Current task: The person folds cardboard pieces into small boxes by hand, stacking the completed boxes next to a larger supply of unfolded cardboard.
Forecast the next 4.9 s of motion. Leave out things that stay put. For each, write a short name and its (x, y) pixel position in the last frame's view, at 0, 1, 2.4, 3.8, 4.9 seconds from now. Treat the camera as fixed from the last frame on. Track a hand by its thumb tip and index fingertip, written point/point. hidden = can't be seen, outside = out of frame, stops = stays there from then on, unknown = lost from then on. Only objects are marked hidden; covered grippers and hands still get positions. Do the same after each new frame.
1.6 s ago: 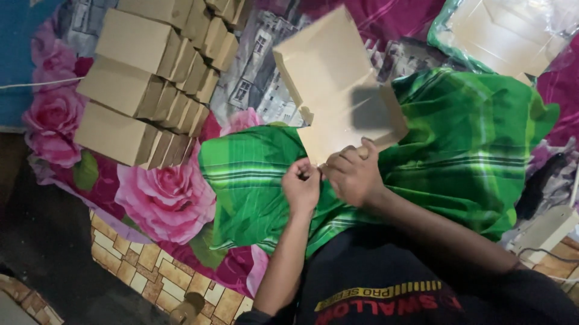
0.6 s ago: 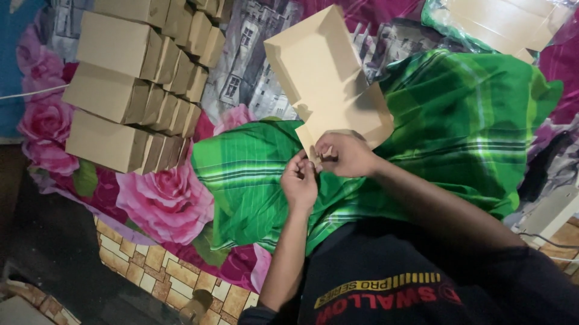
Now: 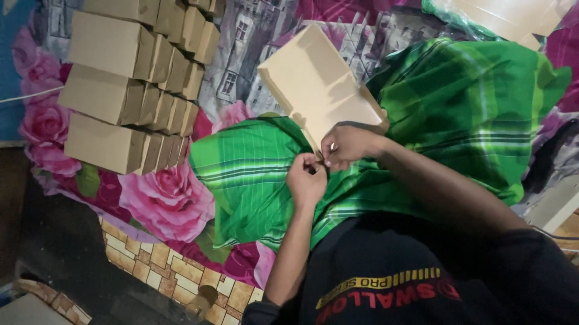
brown cardboard clamshell box: (324, 97) (338, 86) (337, 91) (325, 101) (322, 118)
left hand: (316, 164)/(315, 157) (292, 161)/(291, 159) (292, 165)/(293, 159) (311, 171)/(302, 167) (305, 146)/(314, 140)
right hand: (328, 166)/(327, 164) (299, 166)/(298, 159) (301, 168)/(299, 156) (322, 160)/(331, 140) (329, 161)/(322, 151)

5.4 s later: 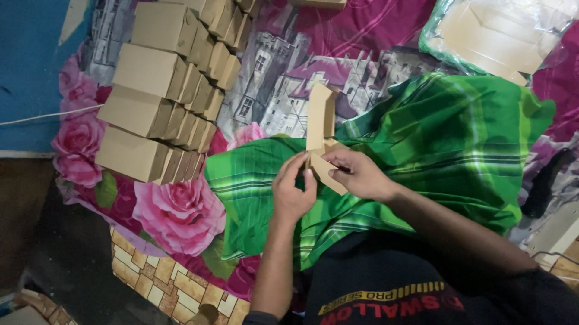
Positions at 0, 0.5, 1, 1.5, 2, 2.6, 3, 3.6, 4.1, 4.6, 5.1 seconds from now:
brown cardboard clamshell box: (323, 143) (312, 150) (325, 152) (330, 147) (329, 152) (336, 163) (345, 170) (334, 168) (336, 180) (342, 173) (340, 175)
left hand: (307, 169)/(308, 154) (303, 163)/(304, 159) (317, 176)/(324, 165) (314, 174)/(312, 165) (300, 185)/(293, 164) (288, 171)/(295, 169) (294, 175)/(301, 180) (302, 187)/(297, 169) (309, 187)/(306, 177) (312, 186)/(292, 164) (309, 162)/(310, 155)
right hand: (325, 172)/(316, 160) (338, 179)/(328, 168) (335, 179)/(329, 165) (320, 175)/(317, 165) (360, 125)/(384, 95) (375, 136)/(372, 134) (391, 149)/(387, 141) (365, 184)/(366, 148) (361, 172)/(359, 162) (367, 154)/(367, 149) (320, 157)/(303, 139)

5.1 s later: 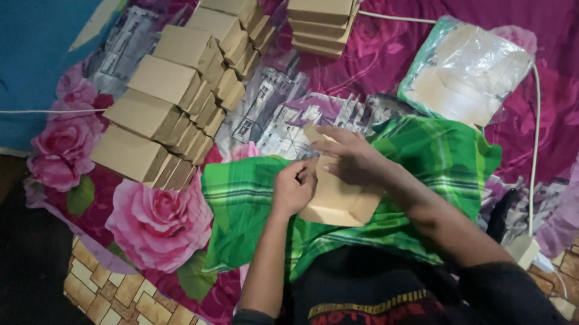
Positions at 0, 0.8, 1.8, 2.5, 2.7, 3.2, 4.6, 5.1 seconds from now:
brown cardboard clamshell box: (340, 185) (339, 194) (359, 136) (371, 110) (371, 107) (365, 107) (352, 102) (366, 105)
left hand: (311, 173)/(312, 167) (293, 154)/(294, 148) (284, 136)/(286, 132) (319, 150)/(317, 145) (321, 152)/(318, 141) (313, 148)/(313, 143) (317, 157)/(318, 150) (312, 154)/(312, 149)
right hand: (325, 165)/(312, 147) (320, 150)/(325, 149) (315, 131)/(315, 118) (323, 144)/(323, 135) (320, 149)/(324, 134) (319, 148)/(317, 135) (318, 146)/(321, 138) (325, 143)/(327, 135)

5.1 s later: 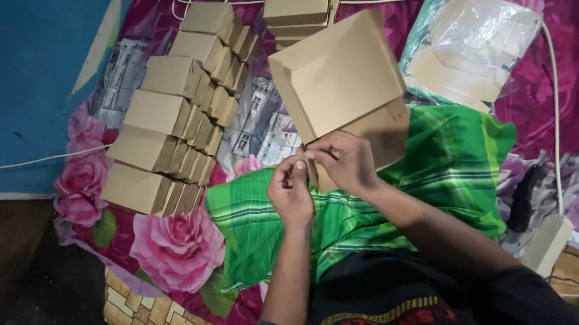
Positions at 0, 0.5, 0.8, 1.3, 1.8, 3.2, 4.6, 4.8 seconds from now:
brown cardboard clamshell box: (346, 104) (346, 104) (352, 101) (356, 102) (365, 106) (350, 93) (282, 132) (288, 139)
left hand: (299, 163)/(298, 158) (300, 163)/(302, 159) (298, 162)/(301, 160) (299, 164)/(303, 160) (299, 162)/(303, 158) (297, 164)/(295, 157) (285, 169)/(286, 165) (287, 178)/(286, 169)
right hand: (310, 151)/(310, 143) (308, 149)/(307, 146) (310, 153)/(310, 149) (309, 151)/(308, 147) (313, 154)/(310, 152) (303, 171)/(305, 160) (321, 160)/(326, 158) (333, 118)/(329, 85)

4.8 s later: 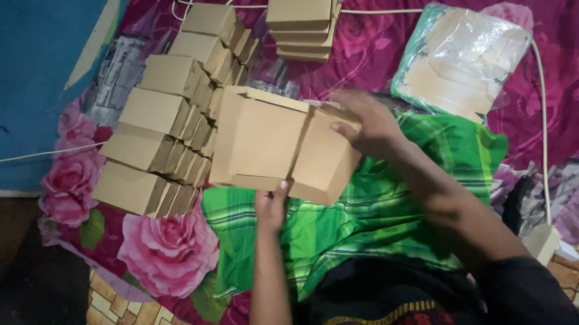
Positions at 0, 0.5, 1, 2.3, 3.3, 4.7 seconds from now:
brown cardboard clamshell box: (288, 144) (303, 152) (301, 157) (302, 203) (299, 221) (297, 220)
left hand: (284, 183)/(284, 174) (302, 162)/(302, 152) (297, 161)/(303, 155) (298, 156)/(302, 154) (309, 184)/(310, 182) (305, 181)/(305, 182)
right hand: (333, 125)/(331, 92) (330, 137)/(324, 141) (327, 156)/(331, 164) (315, 154)/(310, 159) (324, 175)/(322, 178) (317, 174)/(312, 174)

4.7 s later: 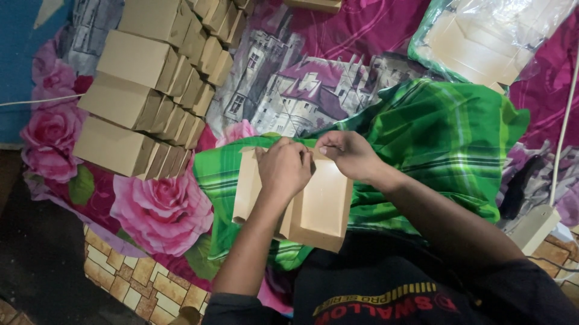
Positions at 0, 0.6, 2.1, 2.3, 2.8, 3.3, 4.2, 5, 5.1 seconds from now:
brown cardboard clamshell box: (296, 196) (297, 196) (318, 120) (316, 108) (320, 98) (316, 96) (319, 100) (321, 106) (322, 116)
left hand: (307, 156)/(307, 156) (301, 158)/(303, 155) (265, 155)/(241, 146) (277, 142)/(264, 124) (289, 114)/(284, 110) (284, 112)/(284, 100) (286, 105)/(282, 101) (276, 113)/(255, 82) (273, 125)/(252, 93)
right hand: (321, 149)/(315, 148) (318, 150)/(312, 149) (368, 117)/(364, 118) (361, 105)/(366, 98) (356, 92)/(359, 95) (343, 94)/(346, 66) (358, 92)/(358, 91) (357, 80)/(366, 33) (363, 78)/(372, 29)

